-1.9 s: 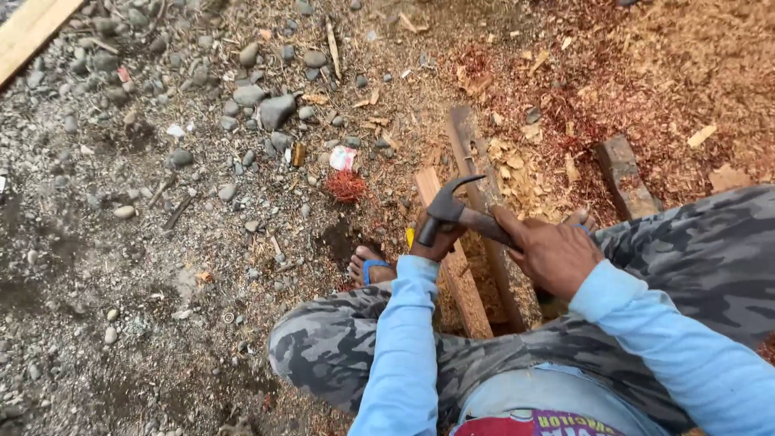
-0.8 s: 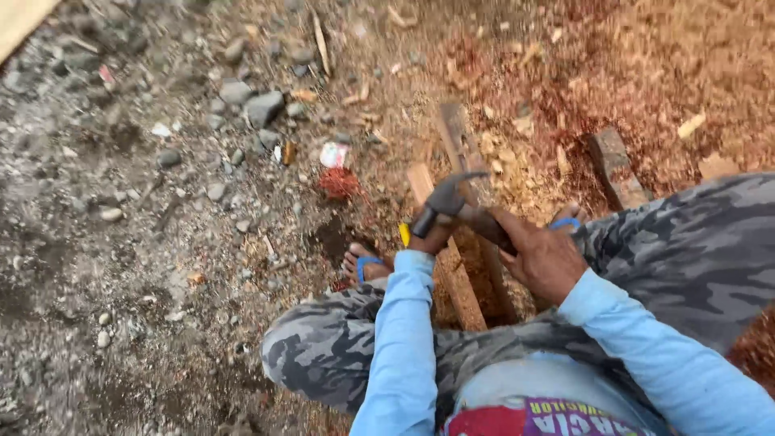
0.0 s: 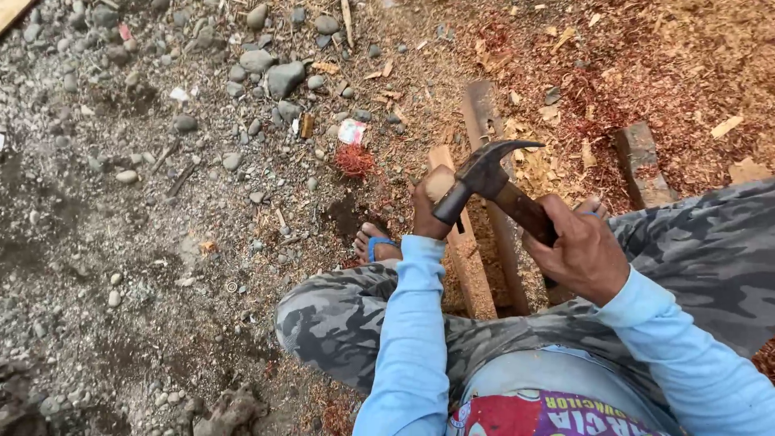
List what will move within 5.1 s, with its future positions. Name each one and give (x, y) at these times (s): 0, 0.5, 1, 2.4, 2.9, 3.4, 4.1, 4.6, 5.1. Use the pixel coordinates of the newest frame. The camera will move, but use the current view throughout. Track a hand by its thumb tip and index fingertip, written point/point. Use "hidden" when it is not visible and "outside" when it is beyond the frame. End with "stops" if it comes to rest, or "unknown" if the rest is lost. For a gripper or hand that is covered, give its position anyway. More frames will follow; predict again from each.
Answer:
claw hammer with wooden handle: (517, 205) (490, 201) (491, 203) (530, 218) (492, 232) (490, 230) (492, 233) stops
large wooden-handled chisel: (440, 189) hidden hidden (451, 216) hidden hidden hidden hidden hidden
left hand: (461, 188)/(449, 171) (479, 201)/(471, 185) (478, 195)/(472, 184) (480, 218)/(471, 207) (480, 230)/(473, 204) (475, 217)/(471, 202) (474, 216)/(467, 205) (476, 220)/(474, 200) (472, 212)/(471, 196)
right hand: (526, 234)/(539, 216) (520, 233)/(531, 209) (515, 232)/(525, 213) (545, 248)/(556, 225) (531, 258)/(538, 239) (524, 259)/(532, 237) (521, 263)/(529, 237) (520, 266)/(528, 244) (524, 272)/(527, 247)

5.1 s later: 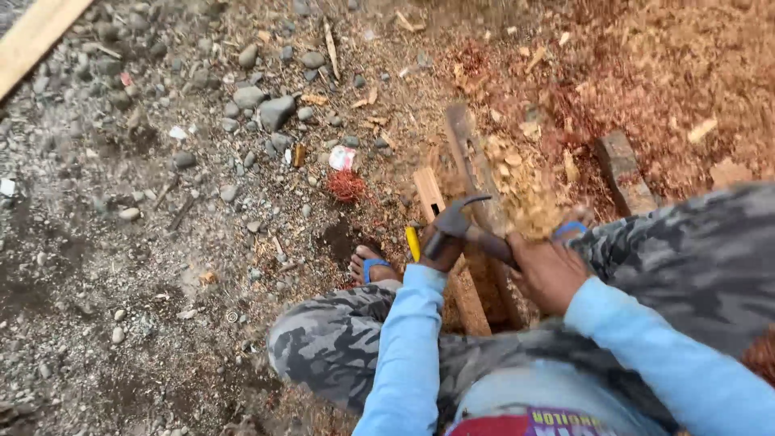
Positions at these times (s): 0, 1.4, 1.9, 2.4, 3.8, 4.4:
claw hammer with wooden handle: (484, 240) (505, 217) (497, 215) (473, 219) (481, 218) (482, 218)
left hand: (463, 214)/(461, 199) (466, 221)/(454, 199) (467, 210)/(453, 184) (460, 207)/(450, 188) (451, 216)/(436, 191) (442, 209)/(427, 190)
right hand: (516, 272)/(517, 247) (521, 247)/(530, 226) (513, 245)/(519, 221) (503, 250)/(511, 225) stops

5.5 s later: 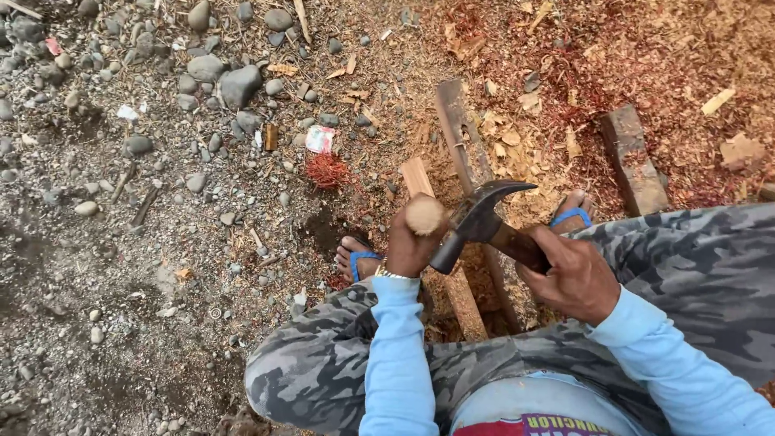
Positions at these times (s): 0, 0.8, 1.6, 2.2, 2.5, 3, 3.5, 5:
claw hammer with wooden handle: (509, 240) (530, 207) (543, 210) (517, 228) (506, 241) (484, 246) (475, 242) (491, 248)
large wooden-handled chisel: (424, 218) (413, 222) (422, 208) (442, 229) hidden hidden hidden (423, 234)
left hand: (450, 218)/(441, 210) (443, 210)/(432, 204) (460, 222)/(453, 193) (472, 249)/(481, 222) (458, 255)/(463, 238) (440, 251)/(441, 233) (453, 252)/(452, 238) (435, 246)/(437, 216)
right hand: (519, 264)/(521, 242) (520, 227)/(525, 200) (543, 236)/(546, 209) (535, 248)/(528, 218) (532, 263)/(522, 224) (519, 262)/(513, 230) (522, 259)/(510, 235) (510, 272)/(504, 234)

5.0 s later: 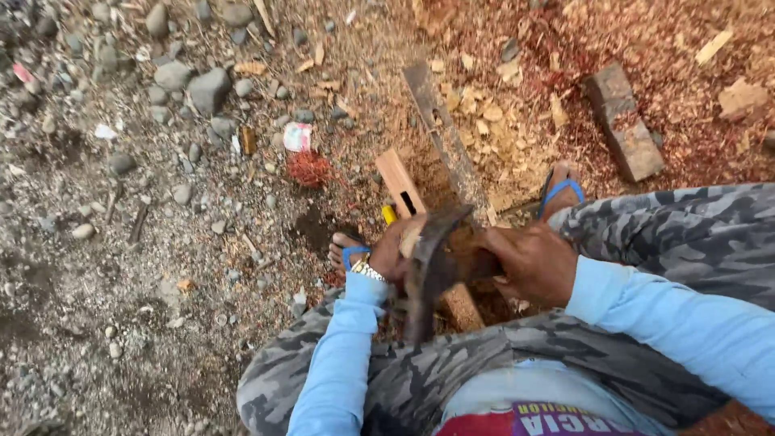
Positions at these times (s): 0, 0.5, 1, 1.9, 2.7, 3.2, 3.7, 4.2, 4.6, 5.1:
claw hammer with wooden handle: (470, 258) (490, 221) (492, 224) (453, 257) (483, 212) (487, 226) (461, 240) (462, 244) stops
left hand: (425, 250)/(423, 220) (455, 246)/(456, 213) (462, 250)/(460, 226) (431, 244)/(435, 238) (459, 244)/(453, 207) (447, 241)/(448, 221) (433, 237)/(431, 227) (428, 227)/(432, 221) (429, 235)/(430, 232) (434, 248)/(434, 244)
right hand: (493, 279)/(480, 244) (511, 239)/(510, 220) (510, 242)/(508, 218) (505, 272)/(486, 244) (510, 224)/(516, 214) (513, 242)/(504, 223) (502, 257)/(495, 237) (501, 268)/(490, 231) (499, 268)/(487, 232) (499, 266)/(487, 239)

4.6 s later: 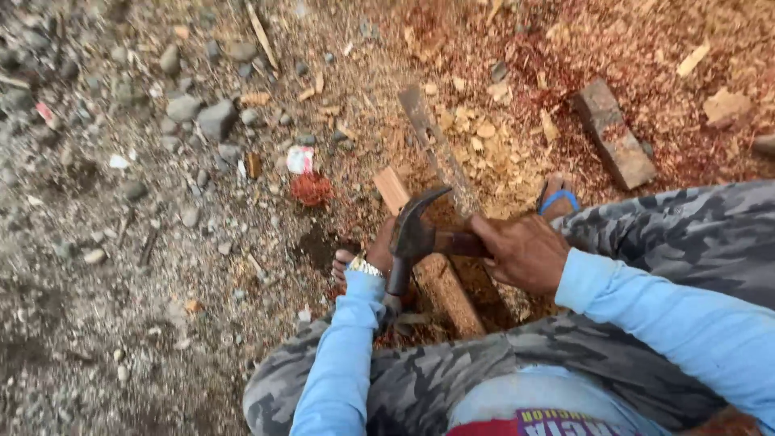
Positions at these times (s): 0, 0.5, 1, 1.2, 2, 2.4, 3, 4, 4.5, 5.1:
claw hammer with wooden handle: (453, 243) (452, 245) (481, 207) (477, 211) (450, 260) (479, 204) (453, 232) (455, 230) (455, 245) (509, 179)
large wooden-handled chisel: hidden hidden hidden hidden hidden (402, 218) hidden hidden hidden (377, 224)
left hand: (424, 234)/(424, 231) (430, 248)/(430, 244) (449, 231)/(441, 203) (448, 229)/(443, 206) (432, 239)/(431, 220) (428, 223)/(424, 190) (428, 221)/(433, 219) (434, 237)/(433, 218) (431, 246)/(432, 232) (395, 228)/(377, 196)
right hand: (490, 260)/(476, 225) (492, 260)/(479, 234) (498, 226)/(498, 205) (499, 228)/(494, 200) (496, 265)/(472, 237) (495, 223)/(488, 196) (491, 248)/(480, 222) (496, 247)/(479, 217) (493, 257)/(474, 229) (507, 204)/(510, 187)

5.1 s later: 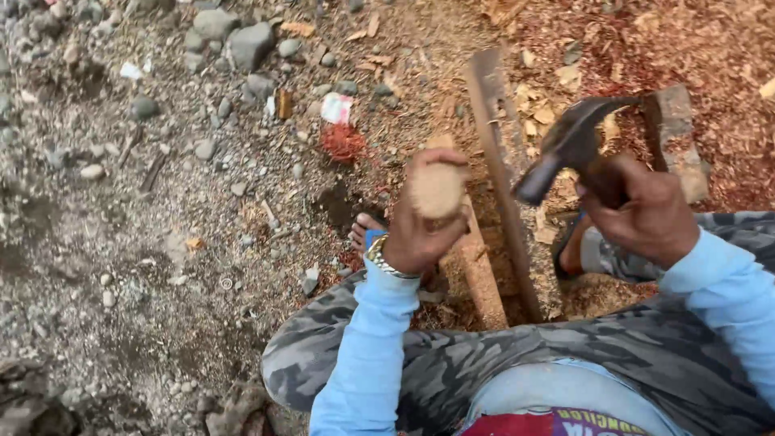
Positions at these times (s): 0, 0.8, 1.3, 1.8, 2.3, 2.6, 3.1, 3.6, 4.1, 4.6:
claw hammer with wooden handle: (596, 173) (589, 181) (611, 169) (614, 149) (618, 154) (643, 159) (654, 201) (607, 253) (564, 275) (533, 277)
large wooden-handled chisel: (436, 194) (433, 205) (477, 280) (516, 267) stops
narrow yellow-handled chisel: (436, 190) (436, 190) (436, 190) (422, 223) (410, 202) (412, 178) (465, 219) (494, 228) (471, 213) (466, 212)
left hand: (470, 205)/(457, 164) (451, 191)/(442, 161) (581, 266)/(556, 243) (422, 214)/(399, 202) (411, 190)/(398, 191) (406, 160)/(399, 150) (479, 203)/(471, 210) (526, 258)/(495, 262) (507, 233)/(487, 242) (496, 231)/(477, 234)
right hand: (585, 201)/(594, 182) (573, 202)/(589, 180) (582, 196)/(609, 179) (576, 176)/(593, 150) (578, 173)/(594, 144) (597, 186)/(618, 149) (634, 225)/(643, 194) (602, 254)/(602, 232) (575, 274)/(566, 253) (561, 275)/(553, 250)

